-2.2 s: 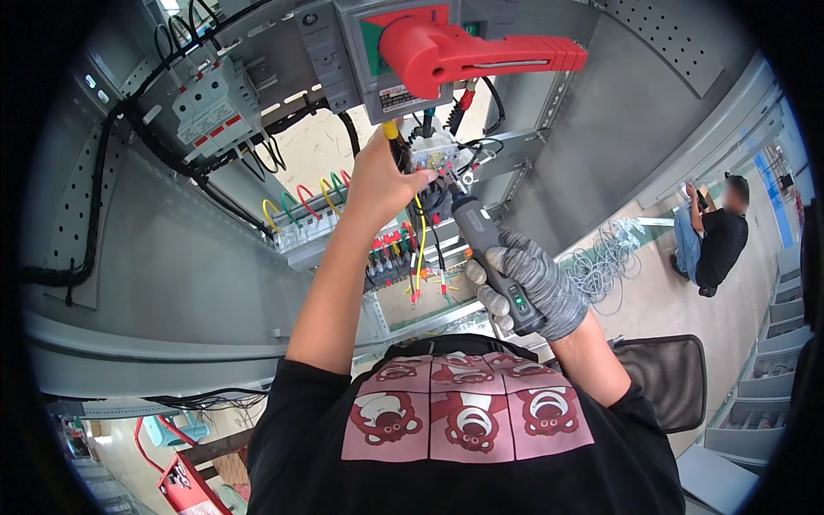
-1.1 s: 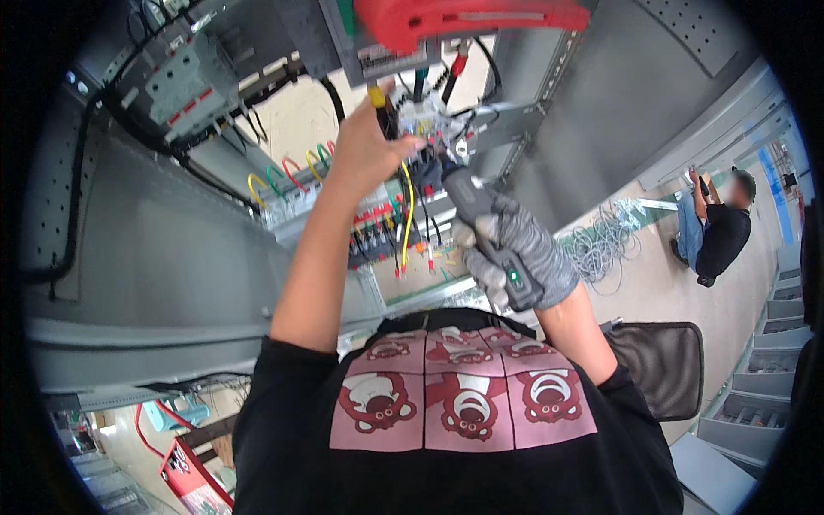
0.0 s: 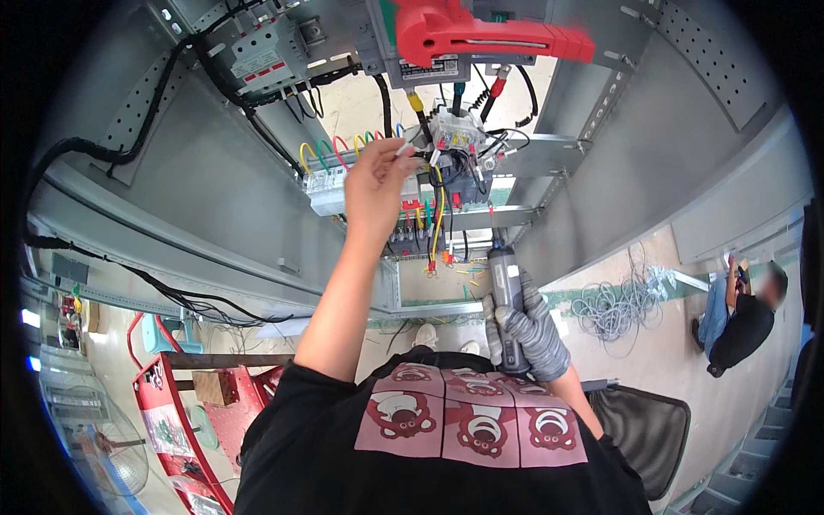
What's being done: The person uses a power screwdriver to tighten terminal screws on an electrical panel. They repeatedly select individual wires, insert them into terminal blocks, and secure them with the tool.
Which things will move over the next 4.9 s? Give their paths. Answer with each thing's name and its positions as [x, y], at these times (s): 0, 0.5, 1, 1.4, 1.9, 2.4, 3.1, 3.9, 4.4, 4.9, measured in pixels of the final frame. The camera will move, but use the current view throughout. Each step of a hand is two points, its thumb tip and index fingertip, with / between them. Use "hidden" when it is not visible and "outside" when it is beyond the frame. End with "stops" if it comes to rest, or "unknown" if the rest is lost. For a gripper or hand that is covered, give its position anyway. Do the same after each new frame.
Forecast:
dark grey power screwdriver: [507, 301] [497, 307] [447, 312] [455, 315] [483, 303] [494, 298] [488, 307] [494, 295] [466, 258] [496, 238]
yellow wire with red terminal: [440, 212] [440, 212] [429, 171] [428, 211] [428, 211] [428, 211] [428, 211] [424, 208] [426, 163] [428, 158]
black wire with large ring lug: [407, 147] [417, 150] [426, 154] hidden hidden hidden [372, 121] [379, 129] [382, 134] [408, 138]
left hand: [407, 160]/[404, 144] [439, 204]/[438, 195] [415, 176]/[425, 168] [423, 177]/[416, 156] [406, 118]/[411, 108] [451, 156]/[455, 125] [457, 124]/[457, 105] [423, 193]/[429, 183] [431, 145]/[432, 137] [425, 161]/[421, 144]
right hand: [498, 310]/[502, 270] [486, 321]/[489, 288] [434, 320]/[444, 300] [443, 328]/[448, 313] [471, 318]/[475, 302] [479, 313]/[485, 287] [476, 323]/[484, 292] [485, 310]/[492, 287] [460, 263]/[459, 249] [495, 247]/[488, 248]

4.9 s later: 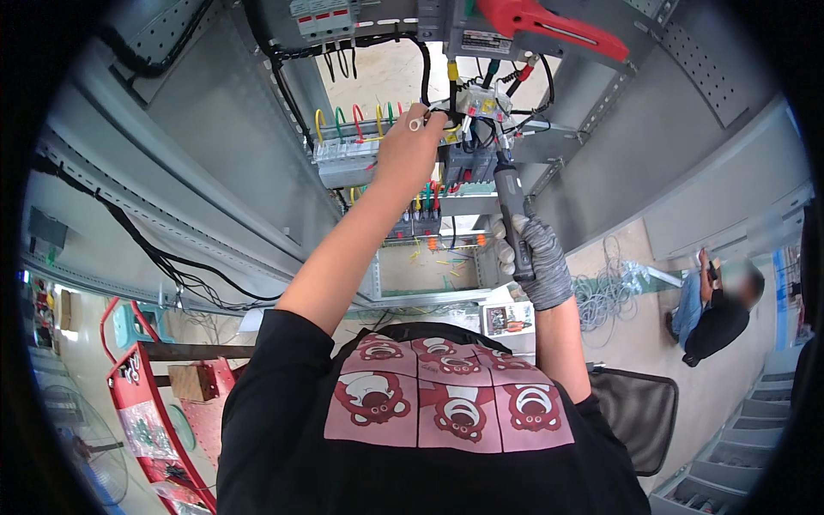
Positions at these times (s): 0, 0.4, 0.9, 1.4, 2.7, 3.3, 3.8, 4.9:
dark grey power screwdriver: [514, 211] [494, 226] [470, 227] [466, 228] [462, 225] [462, 224] [461, 228] [464, 232]
yellow wire with red terminal: [451, 133] [441, 140] [436, 139] [434, 141] [433, 141] [433, 139] [431, 140] [427, 166]
left hand: [441, 138]/[439, 122] [443, 141]/[446, 121] [439, 145]/[447, 124] [438, 147]/[450, 127] [439, 147]/[453, 126] [439, 146]/[450, 128] [437, 150]/[451, 129] [461, 149]/[475, 151]
right hand: [514, 218]/[505, 220] [492, 234]/[486, 227] [464, 234]/[461, 230] [457, 237]/[457, 227] [450, 243]/[457, 217] [450, 239]/[458, 213] [449, 232]/[462, 204] [450, 246]/[474, 200]

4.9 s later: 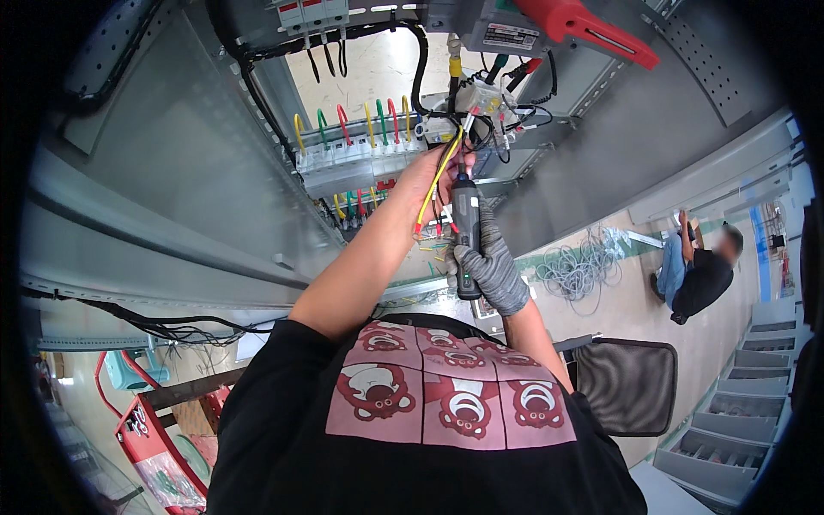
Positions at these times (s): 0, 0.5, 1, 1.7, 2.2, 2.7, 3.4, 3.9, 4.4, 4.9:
dark grey power screwdriver: [467, 232] [465, 233] [461, 234] [459, 288] [470, 296] [506, 297] [505, 314] [506, 325] [528, 335] [526, 330]
black wire with red terminal: [436, 206] [436, 206] [436, 206] [427, 205] [417, 200] [423, 202] [466, 211] [470, 206] [488, 211] [509, 203]
left hand: [456, 144]/[470, 144] [453, 140]/[465, 145] [448, 139]/[461, 146] [429, 196]/[438, 200] [441, 215]/[444, 213] [393, 192]/[404, 177] [466, 217]/[463, 211] [472, 216]/[469, 210] [494, 227]/[490, 218] [511, 212]/[502, 207]
right hand: [456, 249]/[473, 197] [454, 253]/[471, 200] [452, 249]/[470, 196] [440, 237]/[440, 204] [449, 242]/[448, 210] [493, 239]/[488, 199] [495, 258]/[488, 219] [497, 272]/[491, 237] [518, 286]/[513, 240] [522, 280]/[522, 231]

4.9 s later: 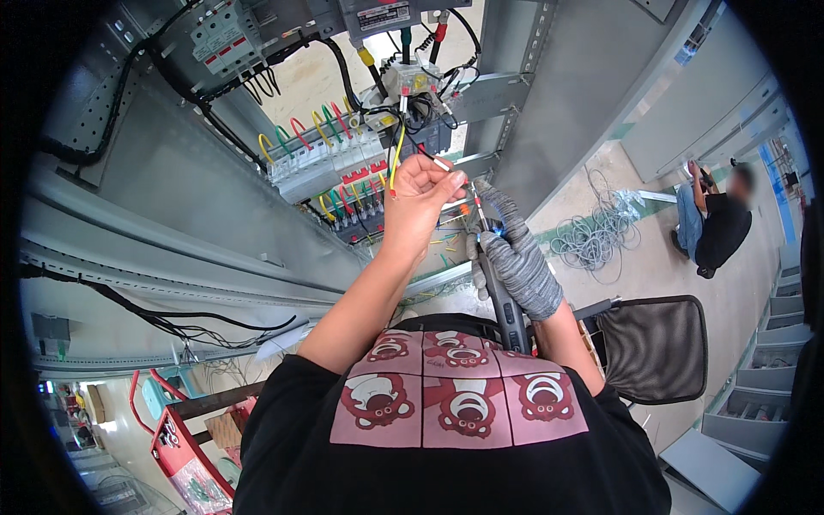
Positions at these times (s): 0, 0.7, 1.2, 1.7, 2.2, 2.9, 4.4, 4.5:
dark grey power screwdriver: [501, 291] [495, 285] [495, 285] [491, 285] [474, 273] [458, 269] [448, 253] [448, 253]
yellow wire with red terminal: [397, 152] [397, 152] [397, 152] [397, 152] [397, 152] [397, 152] [381, 109] [385, 98]
black wire with red terminal: [436, 161] [433, 159] [427, 173] [424, 172] [417, 161] [408, 147] [389, 165] [388, 165]
left hand: [459, 174]/[450, 171] [456, 175]/[445, 171] [451, 181]/[444, 175] [449, 182]/[441, 177] [424, 167]/[427, 171] [413, 150]/[418, 130] [394, 136]/[384, 117] [398, 135]/[387, 114]
right hand: [484, 239]/[478, 191] [477, 235]/[475, 187] [479, 235]/[476, 189] [474, 234]/[471, 188] [453, 218]/[443, 180] [432, 213]/[429, 175] [423, 185]/[419, 146] [424, 185]/[419, 146]

